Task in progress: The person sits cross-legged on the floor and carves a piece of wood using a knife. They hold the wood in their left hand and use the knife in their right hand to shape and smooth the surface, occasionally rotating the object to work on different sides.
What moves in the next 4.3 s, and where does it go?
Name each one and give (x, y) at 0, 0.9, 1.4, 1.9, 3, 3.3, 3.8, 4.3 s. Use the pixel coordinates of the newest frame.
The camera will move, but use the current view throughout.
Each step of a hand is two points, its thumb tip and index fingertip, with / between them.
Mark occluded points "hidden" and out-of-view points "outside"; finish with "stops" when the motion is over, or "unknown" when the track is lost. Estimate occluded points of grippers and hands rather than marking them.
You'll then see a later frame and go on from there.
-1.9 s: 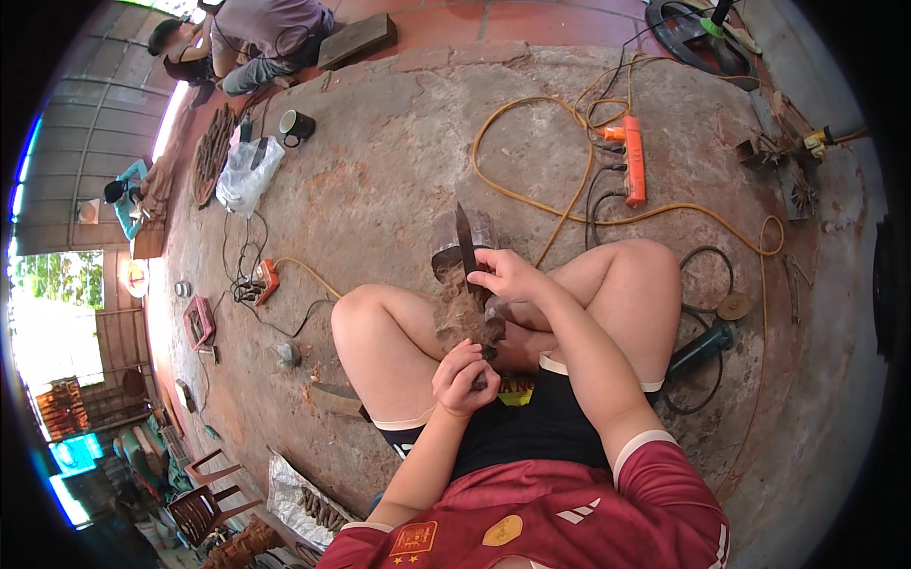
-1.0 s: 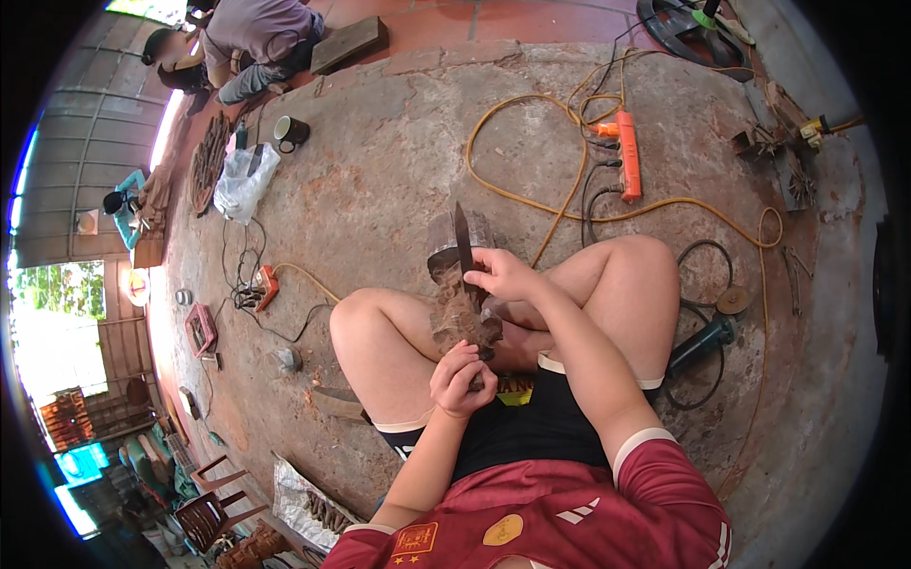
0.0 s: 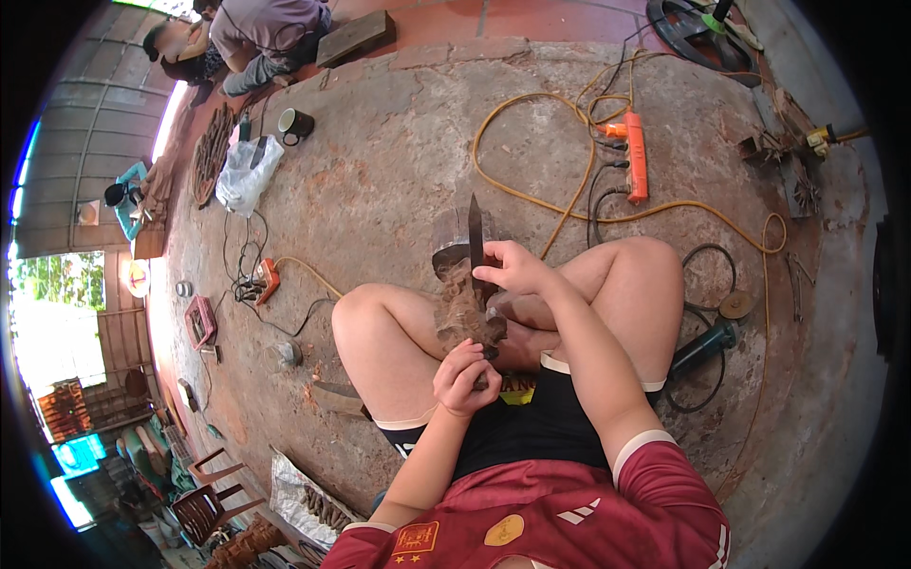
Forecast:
carved wooden figure: (467, 296) (467, 293) (459, 285) (460, 284) (462, 267) (468, 265) stops
dark carving knife: (475, 242) (483, 239) (490, 238) (488, 245) (517, 215) (530, 210) (542, 208) (510, 209)
left hand: (486, 363)/(484, 362) (487, 360)/(484, 359) (491, 359)/(488, 358) (490, 355)/(486, 354) (464, 351)/(465, 336) (462, 345)/(468, 334) (469, 319)/(471, 302) (448, 334)/(460, 322)
right hand: (473, 273)/(475, 270) (479, 264)/(475, 259) (485, 266)/(483, 262) (484, 269)/(484, 267) (501, 226)/(507, 232) (513, 214)/(517, 221) (526, 206)/(531, 216) (491, 233)/(496, 236)

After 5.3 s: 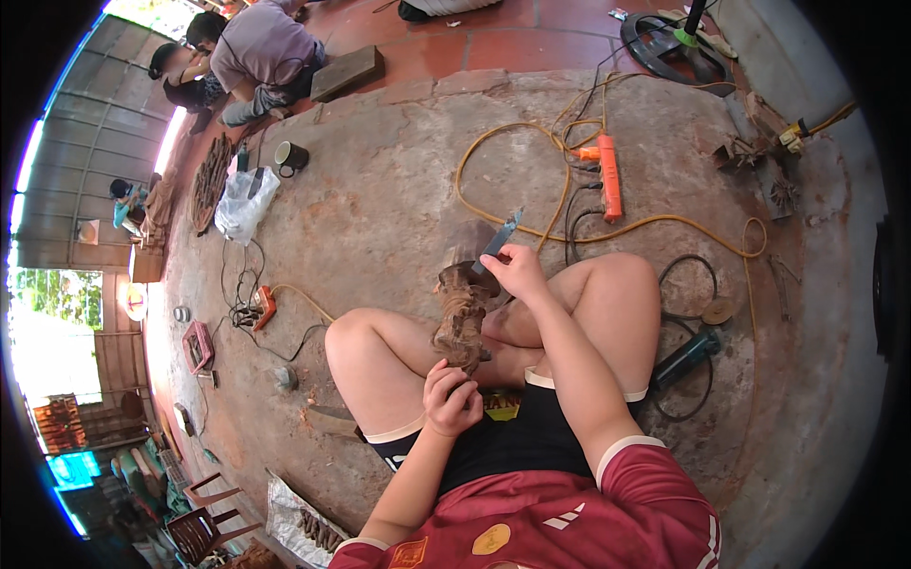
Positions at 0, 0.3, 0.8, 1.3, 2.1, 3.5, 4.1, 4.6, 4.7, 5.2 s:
carved wooden figure: (463, 302) (464, 300) (454, 301) (439, 301) (452, 298) stops
dark carving knife: (495, 246) (497, 249) (488, 259) (480, 262) (486, 255) (490, 253) (485, 262) (488, 257) (487, 260) (504, 266)
left hand: (472, 388)/(476, 384) (472, 388)/(477, 385) (452, 381)/(455, 377) (427, 374)/(431, 371) (449, 380)/(453, 377) (457, 376)/(461, 374) stops
right hand: (484, 259)/(492, 262) (481, 275)/(493, 278) (474, 275)/(485, 278) (464, 274)/(476, 277) (469, 275)/(481, 273) (480, 267)/(493, 270) (476, 276)/(488, 277) (478, 271)/(494, 271) (477, 276)/(493, 276) (492, 276)/(509, 281)

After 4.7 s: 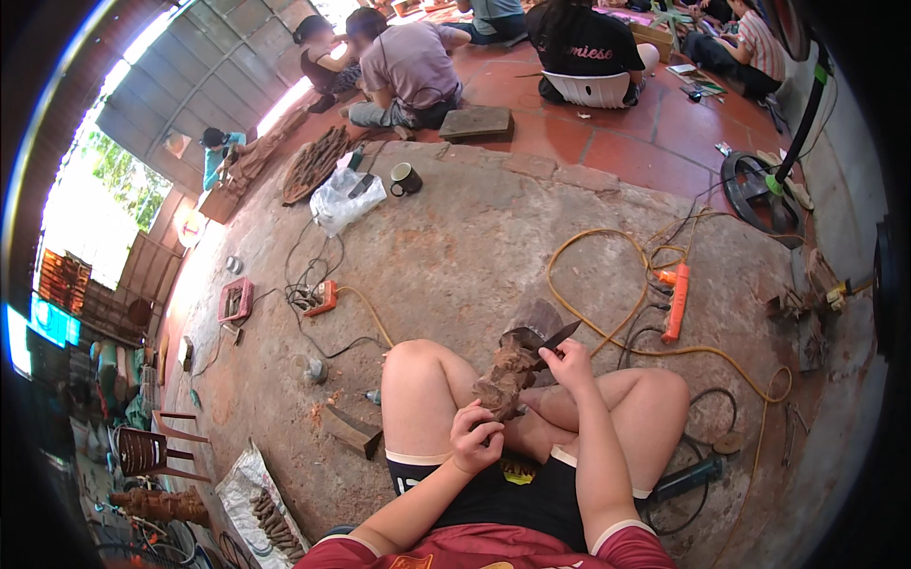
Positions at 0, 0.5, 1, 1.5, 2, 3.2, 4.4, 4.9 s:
dark carving knife: (554, 340) (568, 350) (604, 353) (574, 352) (559, 352) stops
right hand: (541, 351)/(553, 355) (555, 355)/(566, 364) (582, 356)/(585, 363) (556, 358)/(562, 362) (544, 357)/(553, 360) stops

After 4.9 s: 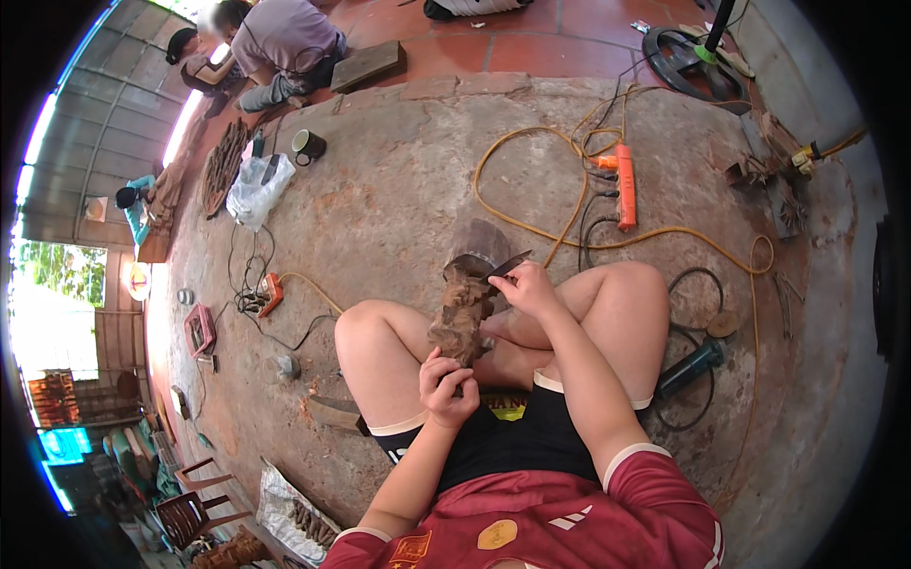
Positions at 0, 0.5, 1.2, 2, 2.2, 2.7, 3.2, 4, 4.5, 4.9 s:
dark carving knife: (503, 270) (501, 267) (498, 269) (504, 265) (505, 262) (507, 265) (516, 259) (514, 261) (517, 258) (524, 252)
right hand: (493, 282)/(501, 277) (490, 279)/(499, 276) (485, 286)/(494, 284) (487, 280)/(499, 280) (490, 277)/(502, 276) (493, 278)/(505, 277) (500, 273)/(509, 272) (495, 277)/(502, 281) (497, 272)/(503, 279) (508, 258)/(516, 269)

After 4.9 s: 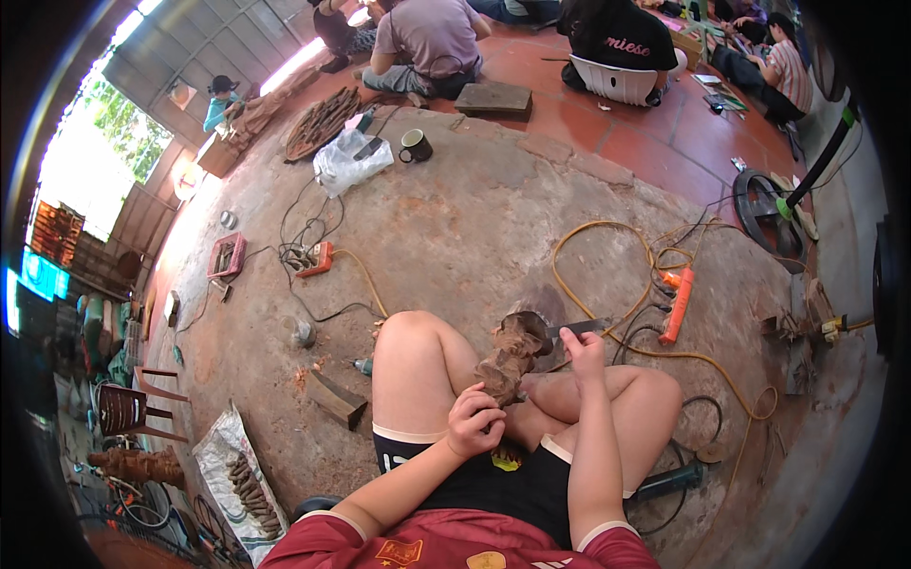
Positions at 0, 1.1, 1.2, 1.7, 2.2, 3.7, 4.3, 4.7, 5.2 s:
carved wooden figure: (517, 347) hidden hidden (514, 346) (534, 350) (542, 356) (527, 356) stops
dark carving knife: (578, 329) (579, 328) (580, 328) (574, 329) (576, 327) (577, 330) (565, 331) stops
right hand: (563, 328)/(564, 340) (562, 331)/(561, 324) (562, 331)/(561, 324) (556, 332)/(555, 329) (554, 332)/(555, 343) (554, 335)/(557, 344) (546, 337)/(551, 345) (540, 343)/(543, 352) (541, 344)/(552, 353)

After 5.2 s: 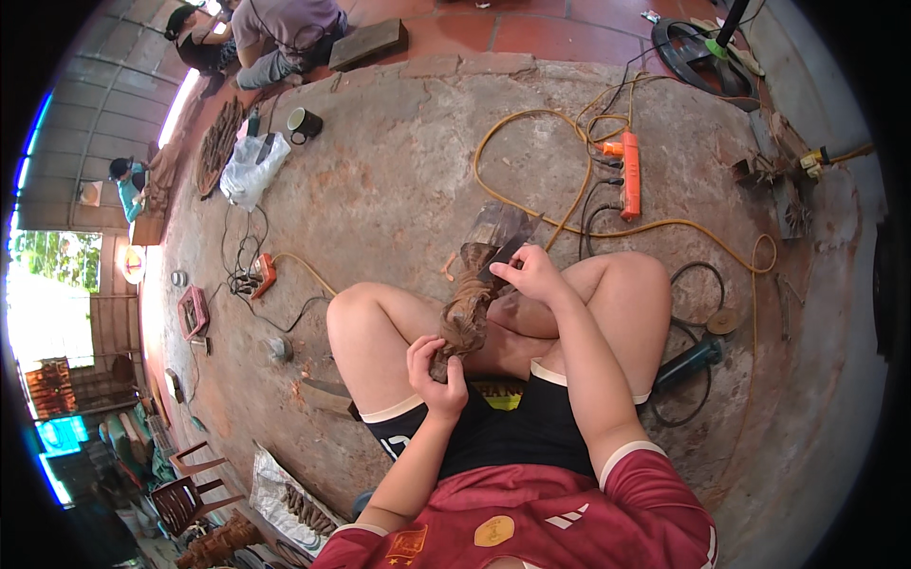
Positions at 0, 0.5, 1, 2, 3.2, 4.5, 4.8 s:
carved wooden figure: (475, 287) (472, 273) (468, 282) (455, 283) (480, 287) stops
dark carving knife: (510, 250) (521, 236) (510, 248) (516, 244) (510, 246) stops
left hand: (453, 357)/(443, 341) (442, 336)/(434, 319) (439, 351)/(430, 334) (425, 346)/(415, 330) (451, 360)/(444, 342) stops

